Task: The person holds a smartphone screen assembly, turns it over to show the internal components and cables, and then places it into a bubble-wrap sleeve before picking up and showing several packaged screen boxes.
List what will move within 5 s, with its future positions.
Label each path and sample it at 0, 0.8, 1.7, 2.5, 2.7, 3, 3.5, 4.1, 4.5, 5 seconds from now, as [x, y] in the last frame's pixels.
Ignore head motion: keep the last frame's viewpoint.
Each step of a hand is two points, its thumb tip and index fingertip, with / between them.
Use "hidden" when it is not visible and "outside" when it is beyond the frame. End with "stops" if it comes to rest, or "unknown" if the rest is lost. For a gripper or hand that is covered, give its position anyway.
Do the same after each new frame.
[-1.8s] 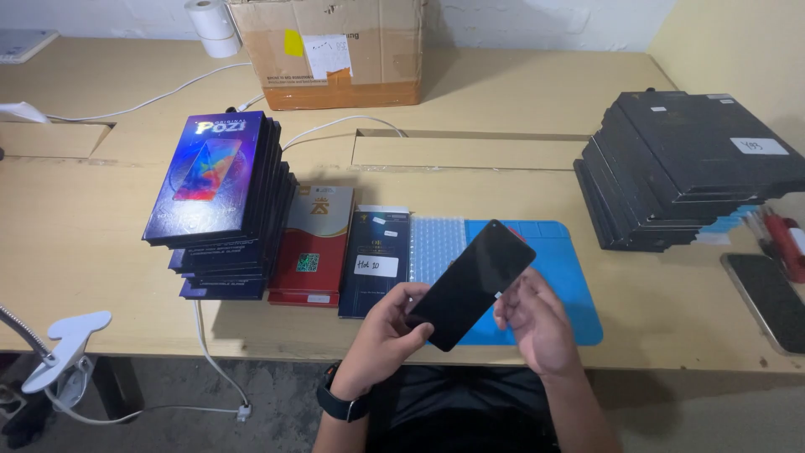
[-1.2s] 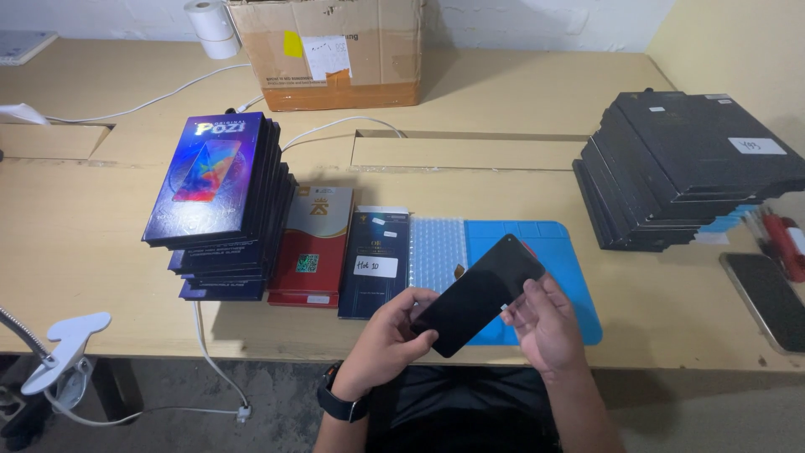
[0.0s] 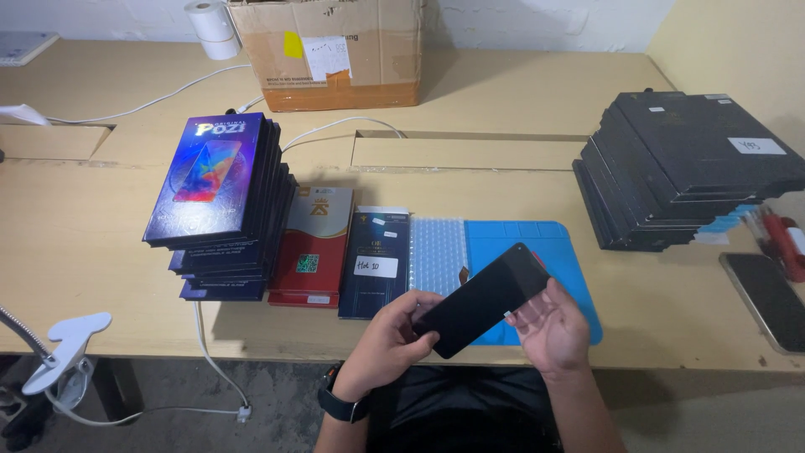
smartphone screen assembly: [483, 301] [462, 275] [489, 279] [488, 282] [487, 283] [487, 284] [494, 279] [462, 271] [443, 266] [457, 270]
left hand: [438, 334]/[448, 305] [429, 321]/[430, 287] [463, 315]/[466, 282] [432, 290]/[465, 283] [459, 307]/[470, 285] [445, 299]/[467, 281] [436, 300]/[443, 265] [453, 318]/[457, 272] [442, 318]/[448, 275] [448, 323]/[460, 282]
right hand: [550, 281]/[527, 270] [504, 299]/[485, 292] [487, 315]/[481, 308] [486, 319]/[479, 308] [486, 319]/[480, 312] [485, 319]/[479, 313] [490, 316]/[484, 309] [485, 330]/[473, 281] [477, 334]/[465, 294] [484, 320]/[472, 301]

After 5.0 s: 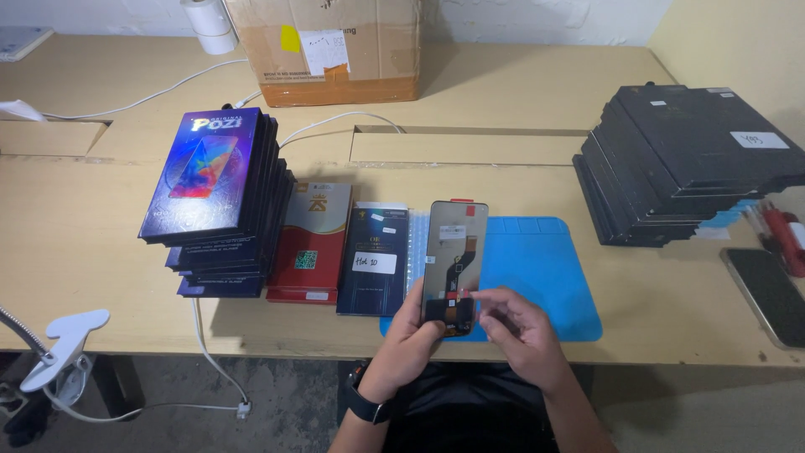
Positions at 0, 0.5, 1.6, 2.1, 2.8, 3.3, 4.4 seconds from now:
smartphone screen assembly: [454, 267] [473, 281] [424, 261] [427, 265] [426, 266] [428, 267] [413, 262]
left hand: [445, 320]/[457, 279] [452, 336]/[472, 289] [432, 333]/[420, 261] [430, 339]/[421, 261] [430, 339]/[424, 265] [419, 339]/[425, 264] [426, 331]/[411, 262]
right hand: [482, 318]/[469, 298] [487, 312]/[485, 316] [480, 354]/[457, 336] [476, 363]/[448, 343] [475, 360]/[447, 338] [475, 362]/[448, 341] [468, 371]/[444, 360]

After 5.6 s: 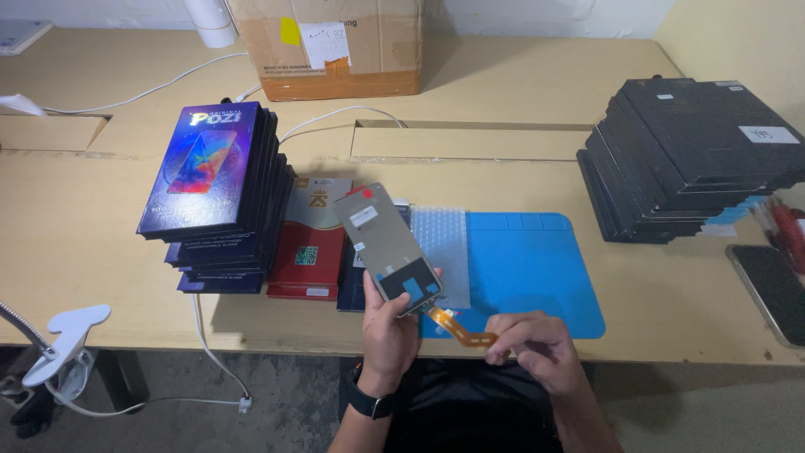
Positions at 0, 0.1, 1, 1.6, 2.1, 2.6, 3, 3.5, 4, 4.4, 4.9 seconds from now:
smartphone screen assembly: [389, 249] [401, 248] [455, 267] [455, 267] [448, 263] [447, 261] [457, 265] [451, 263] [469, 271] stops
left hand: [406, 293]/[382, 247] [411, 289]/[394, 248] [459, 326]/[462, 283] [457, 328]/[460, 277] [451, 323]/[445, 268] [453, 322]/[449, 273] [455, 324]/[458, 270] [455, 320]/[457, 273] [459, 326]/[472, 285] [457, 325]/[468, 274] [463, 324]/[474, 279]
right hand: [511, 352]/[491, 355] [507, 351]/[487, 340] [482, 338]/[476, 327] [502, 329]/[496, 301] [500, 336]/[485, 316] [488, 334]/[471, 321] [483, 339]/[466, 321] [485, 327]/[468, 312] [479, 338]/[461, 326] [488, 335]/[471, 325] [484, 337]/[468, 324]

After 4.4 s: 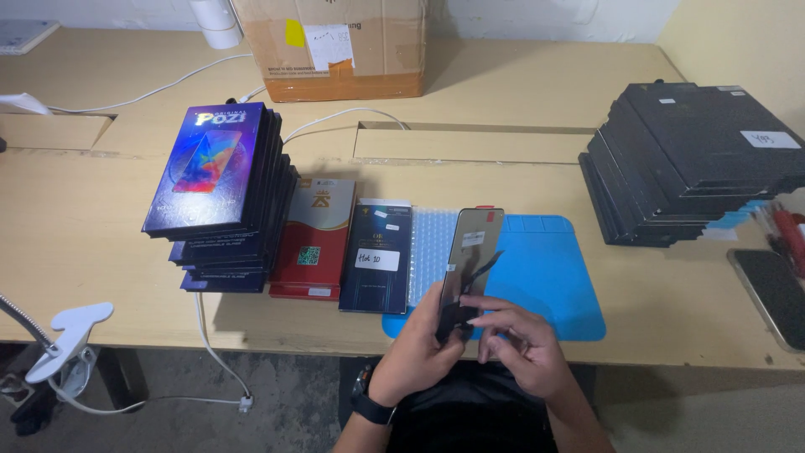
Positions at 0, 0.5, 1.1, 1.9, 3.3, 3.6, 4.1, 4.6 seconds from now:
smartphone screen assembly: [470, 273] [475, 276] [474, 276] [444, 260] [446, 270] [445, 273] [441, 274] [435, 272]
left hand: [459, 327]/[471, 276] [465, 326]/[477, 280] [461, 329]/[476, 284] [452, 305]/[444, 260] [456, 304]/[446, 260] [453, 303]/[443, 257] [457, 305]/[437, 260] [457, 307]/[434, 263]
right hand: [490, 337]/[473, 326] [485, 339]/[470, 325] [486, 338]/[470, 325] [461, 337]/[475, 270] [457, 336]/[476, 266] [471, 331]/[478, 271] [452, 344]/[470, 271] [441, 351]/[471, 268]

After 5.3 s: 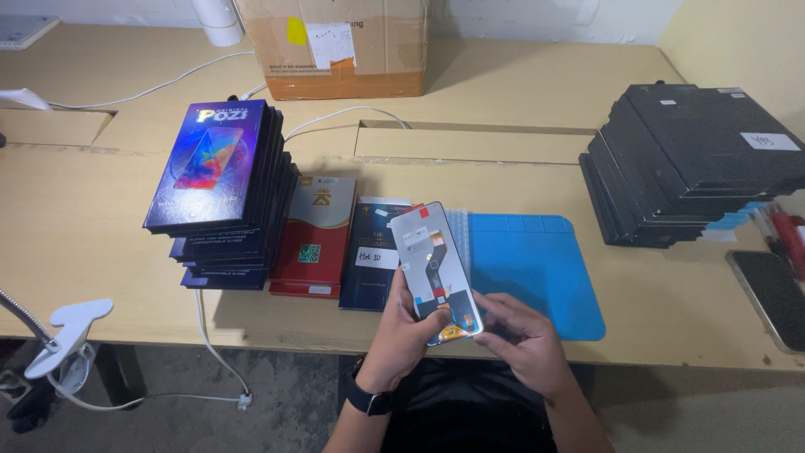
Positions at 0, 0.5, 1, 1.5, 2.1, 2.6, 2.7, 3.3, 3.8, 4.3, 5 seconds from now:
smartphone screen assembly: [435, 273] [449, 286] [470, 307] [487, 324] [487, 329] [481, 308] [476, 302] [488, 298] [512, 285] [517, 286] [519, 296]
left hand: [453, 308]/[429, 252] [453, 325]/[446, 258] [459, 341]/[470, 281] [464, 356]/[489, 306] [463, 361]/[491, 307] [466, 346]/[481, 291] [467, 338]/[475, 273] [477, 343]/[474, 266] [488, 365]/[480, 276] [489, 362]/[485, 287] [490, 373]/[498, 359]
right hand: [475, 337]/[472, 295] [474, 362]/[480, 276] [484, 348]/[495, 271] [544, 305]/[550, 276] [556, 301]/[541, 286] [514, 305]/[535, 255] [510, 309]/[522, 260] [489, 314]/[511, 255] [521, 295]/[527, 257] [523, 296]/[531, 257] [526, 301]/[513, 260]

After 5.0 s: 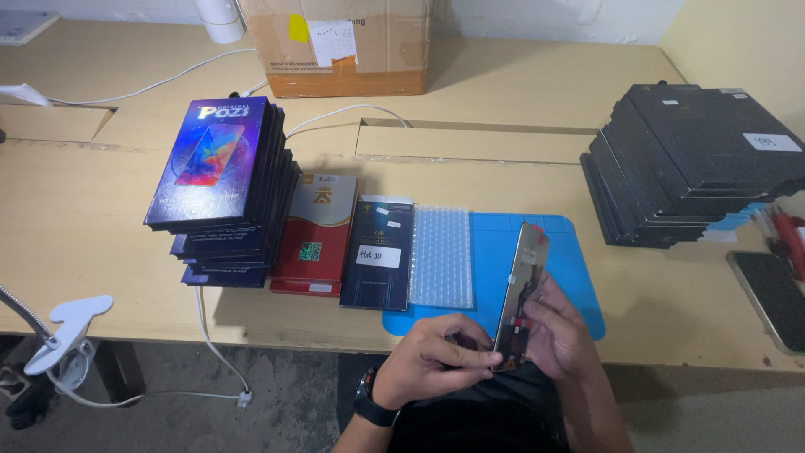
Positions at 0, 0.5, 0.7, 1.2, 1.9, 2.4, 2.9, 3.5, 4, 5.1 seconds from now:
smartphone screen assembly: [521, 296] [509, 319] [504, 324] [493, 342] [489, 350] [488, 352] [488, 351] [502, 326] [498, 323] [491, 318]
left hand: [492, 371]/[501, 358] [490, 370]/[501, 365] [490, 365]/[498, 358] [478, 348]/[482, 344] [449, 330]/[449, 326] [445, 331]/[452, 315] [452, 332]/[451, 326] [483, 349]/[486, 325] [475, 334]/[478, 280] [467, 328]/[464, 287]
right hand: [527, 300]/[515, 260] [513, 316]/[496, 280] [507, 326]/[490, 285] [502, 345]/[482, 305] [494, 353]/[472, 309] [493, 355]/[470, 311] [496, 353]/[475, 309] [507, 331]/[498, 290] [528, 307]/[530, 261] [554, 288]/[539, 276]

